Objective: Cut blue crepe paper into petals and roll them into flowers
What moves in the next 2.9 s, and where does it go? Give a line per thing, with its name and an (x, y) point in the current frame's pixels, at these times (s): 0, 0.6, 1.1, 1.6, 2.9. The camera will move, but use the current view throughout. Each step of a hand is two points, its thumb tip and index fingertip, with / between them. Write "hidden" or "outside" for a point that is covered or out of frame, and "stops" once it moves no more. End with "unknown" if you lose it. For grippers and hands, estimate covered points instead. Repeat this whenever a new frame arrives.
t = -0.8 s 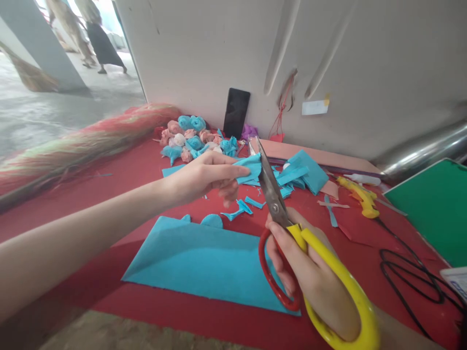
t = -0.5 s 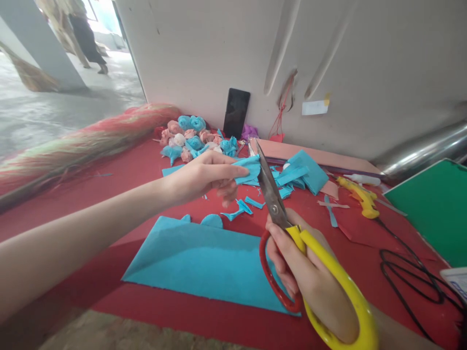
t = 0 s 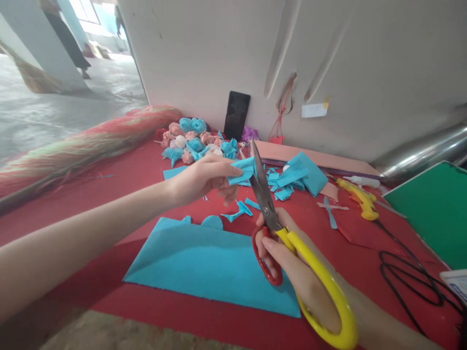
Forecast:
scissors with yellow and red handles: (274, 222) (277, 220) (281, 216) (292, 199) (322, 202)
small folded blue crepe paper piece: (243, 171) (247, 179) (249, 172) hidden (277, 231)
left hand: (242, 173)/(221, 190) (247, 184)/(224, 197) (243, 173)/(234, 194) (252, 214)/(240, 223) (284, 244)/(266, 269)
right hand: (260, 234)/(255, 228) (263, 224)/(260, 230) (263, 223)/(274, 241) (275, 198)/(276, 216) (281, 225)/(287, 213)

